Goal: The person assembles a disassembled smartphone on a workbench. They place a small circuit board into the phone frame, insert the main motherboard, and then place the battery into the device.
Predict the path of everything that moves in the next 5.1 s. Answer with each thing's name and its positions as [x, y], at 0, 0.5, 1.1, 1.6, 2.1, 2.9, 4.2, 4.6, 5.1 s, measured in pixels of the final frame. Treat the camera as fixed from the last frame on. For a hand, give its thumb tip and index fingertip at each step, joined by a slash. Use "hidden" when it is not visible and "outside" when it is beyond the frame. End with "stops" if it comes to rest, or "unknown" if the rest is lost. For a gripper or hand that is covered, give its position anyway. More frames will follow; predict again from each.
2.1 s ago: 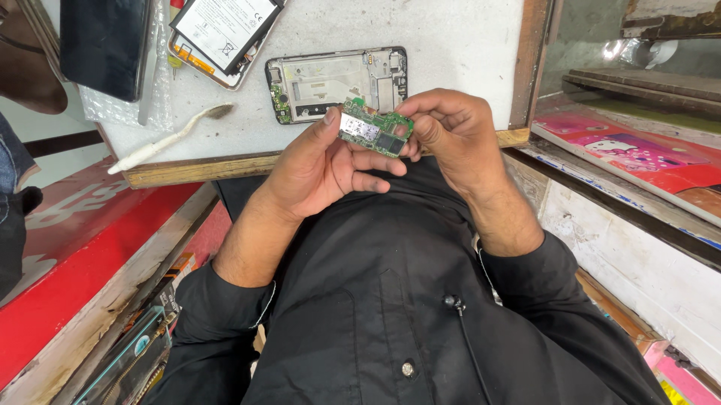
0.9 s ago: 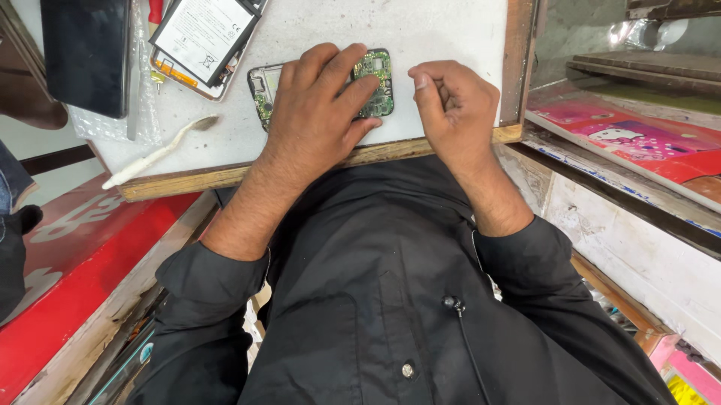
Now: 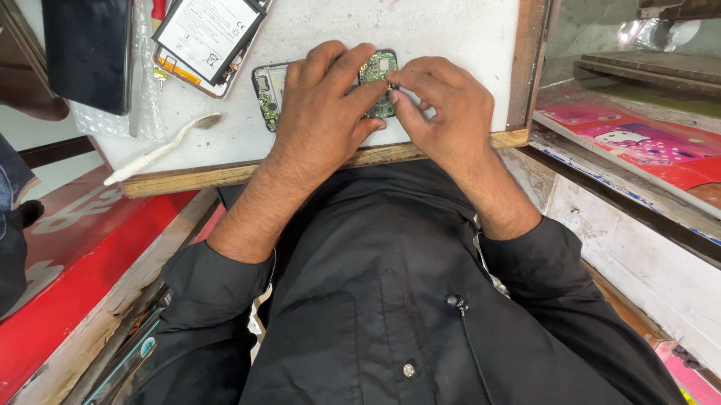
open smartphone frame: [326, 91] [327, 88] [330, 87] [339, 82] [342, 76] [340, 86] [341, 89] stops
phone battery with white label: [210, 29] [210, 29] [210, 29] [210, 29] [210, 29] [221, 16] [177, 108] [265, 105] [338, 95]
left hand: [384, 130]/[386, 82] [348, 113]/[365, 85] [361, 111]/[375, 92] [387, 84]/[400, 53] [198, 119]/[179, 100] [247, 50]/outside [159, 71]/[253, 49] [301, 143]/[297, 62] [363, 130]/[357, 82]
right hand: [395, 93]/[391, 74] [389, 99]/[394, 75] [386, 106]/[389, 70] [415, 78]/[411, 59] [409, 71]/[405, 54] [405, 85]/[398, 68] [405, 91]/[398, 75] [406, 96]/[399, 80] [404, 97]/[397, 81]

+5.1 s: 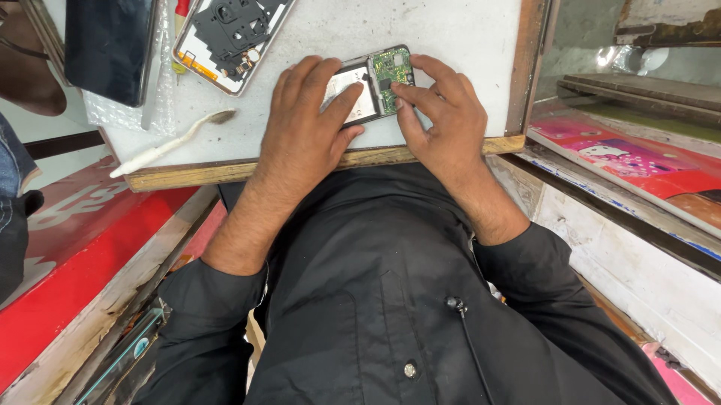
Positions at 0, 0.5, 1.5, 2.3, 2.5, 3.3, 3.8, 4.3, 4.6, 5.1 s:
green motherboard: [393, 79] [391, 79] [390, 80] [393, 78] [393, 78] [407, 64] stops
open smartphone frame: [353, 91] [348, 91] [346, 92] [344, 95] [345, 95] [348, 91] [370, 87] stops
black plastic motherboard cover: [233, 23] [233, 23] [233, 23] [233, 23] [233, 23] [233, 23] [233, 23] [233, 23] [228, 14] [205, 34]
left hand: [361, 133]/[358, 86] [349, 139]/[342, 103] [381, 157]/[377, 97] [368, 138]/[371, 96] [377, 171]/[375, 114] [334, 146]/[315, 110] [328, 135]/[317, 110] [251, 47]/outside [234, 38]/[212, 21] [209, 42]/[193, 25]
right hand: [402, 102]/[396, 87] [402, 105]/[397, 90] [409, 110]/[396, 91] [402, 112]/[392, 94] [390, 115]/[382, 86] [415, 94]/[422, 55] [432, 82]/[445, 43] [434, 78]/[448, 37] [430, 77]/[443, 40] [442, 82]/[451, 46]

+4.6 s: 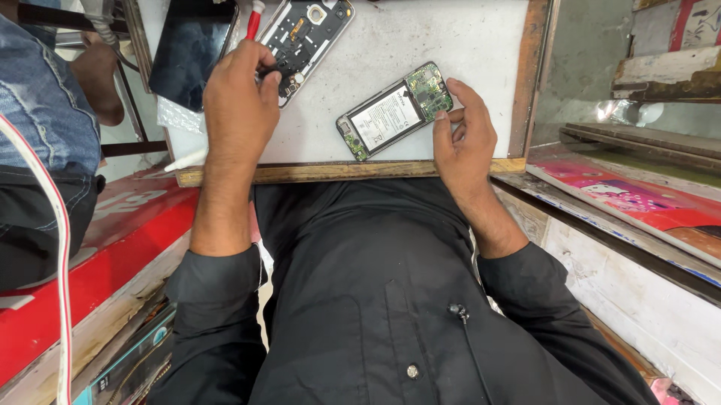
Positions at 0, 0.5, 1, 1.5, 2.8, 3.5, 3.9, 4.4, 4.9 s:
open smartphone frame: [394, 111] [394, 111] [394, 111] [394, 111] [407, 122] [415, 117] stops
black plastic motherboard cover: [286, 51] [268, 64] [263, 52] [341, 46] [325, 51] stops
left hand: [277, 73]/[263, 59] [258, 75]/[248, 61] [260, 73]/[240, 43] [336, 92]/[313, 37] [411, 179]/[404, 175] [288, 94]/[300, 79] [287, 97]/[294, 86] [284, 96]/[289, 71] [275, 101]/[272, 72]
right hand: [442, 114]/[454, 84] [452, 119]/[461, 89] [471, 120]/[481, 89] [468, 123]/[480, 94] [393, 144]/[394, 84] [408, 149]/[400, 102] [405, 148]/[404, 109] [402, 150]/[402, 111] [381, 148]/[369, 114]

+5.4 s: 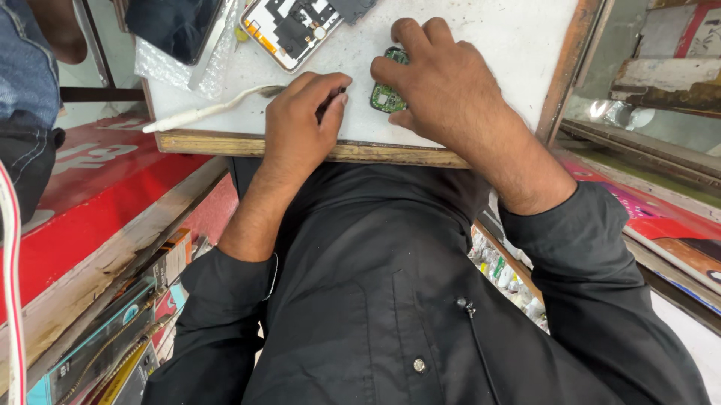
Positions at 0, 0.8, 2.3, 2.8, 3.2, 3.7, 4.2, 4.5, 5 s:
green motherboard: [391, 82] [390, 83] [401, 82] [417, 91] [432, 94] stops
small black camera module: [326, 106] [331, 98] hidden [311, 109] [311, 107] [284, 51] hidden hidden hidden
left hand: [344, 99]/[346, 81] [348, 89]/[349, 69] [391, 113]/[389, 89] [324, 103]/[322, 94] [321, 103]/[321, 95] [292, 56]/[285, 34] [319, 62]/[316, 48] [419, 99]/[430, 85] [430, 97]/[436, 89]
right hand: [396, 119]/[379, 74] [399, 119]/[379, 73] [400, 116]/[388, 73] [410, 115]/[412, 66] [423, 124]/[446, 57] [422, 125]/[447, 58] [419, 127]/[446, 58] stops

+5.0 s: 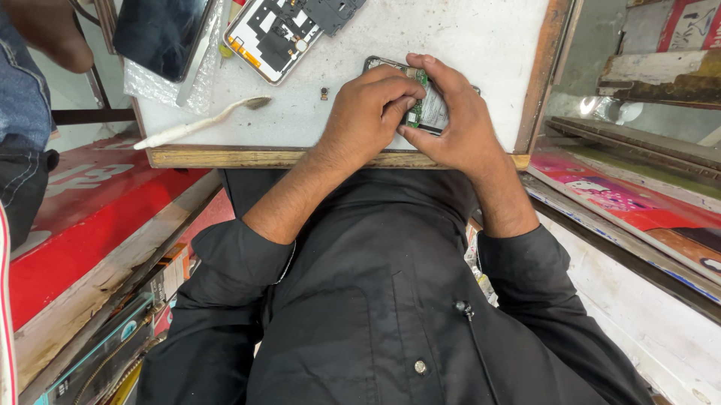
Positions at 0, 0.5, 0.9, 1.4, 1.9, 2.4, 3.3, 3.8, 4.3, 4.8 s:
green motherboard: [415, 97] [406, 93] [388, 89] [383, 93] [380, 93] [382, 93] [391, 97] [400, 109] [411, 106] [403, 104]
small black camera module: hidden hidden hidden [371, 88] [368, 87] hidden hidden hidden [408, 103] [400, 100]
left hand: [414, 101]/[419, 93] [398, 99]/[408, 84] [380, 88]/[385, 78] [369, 87]/[376, 79] [366, 88]/[369, 81] [368, 92]/[373, 86] [377, 96]/[377, 80] [396, 105]/[396, 88] [407, 104]/[404, 86] [400, 106]/[398, 83]
right hand: [401, 128]/[424, 57] [399, 117]/[414, 48] [379, 120]/[396, 49] [369, 124]/[393, 54] [364, 126]/[386, 54] [368, 125]/[390, 55] [377, 131]/[397, 57] [394, 137]/[408, 82] [403, 134]/[417, 84] [393, 126]/[408, 81]

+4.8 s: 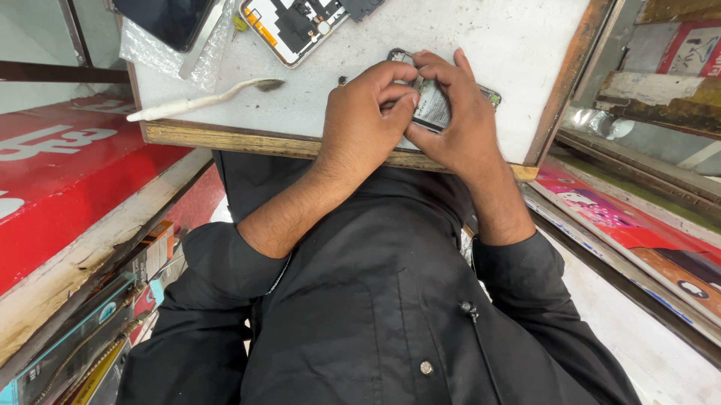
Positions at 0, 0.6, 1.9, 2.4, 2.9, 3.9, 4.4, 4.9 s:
green motherboard: [417, 96] [409, 92] [404, 92] [407, 89] [405, 86] [392, 80] stops
small black camera module: [414, 91] [405, 86] hidden hidden hidden [378, 80] [376, 77] hidden
left hand: [414, 98]/[414, 73] [403, 92]/[398, 63] [406, 104]/[395, 76] [405, 99]/[391, 85] [392, 93]/[389, 63] [378, 82]/[376, 56] [366, 83]/[368, 68] [371, 103]/[376, 77]
right hand: [402, 117]/[425, 72] [396, 115]/[415, 67] [389, 112]/[400, 54] [393, 105]/[405, 52] [388, 114]/[408, 46] [434, 99]/[442, 41] [401, 101]/[404, 58] [387, 114]/[395, 61]

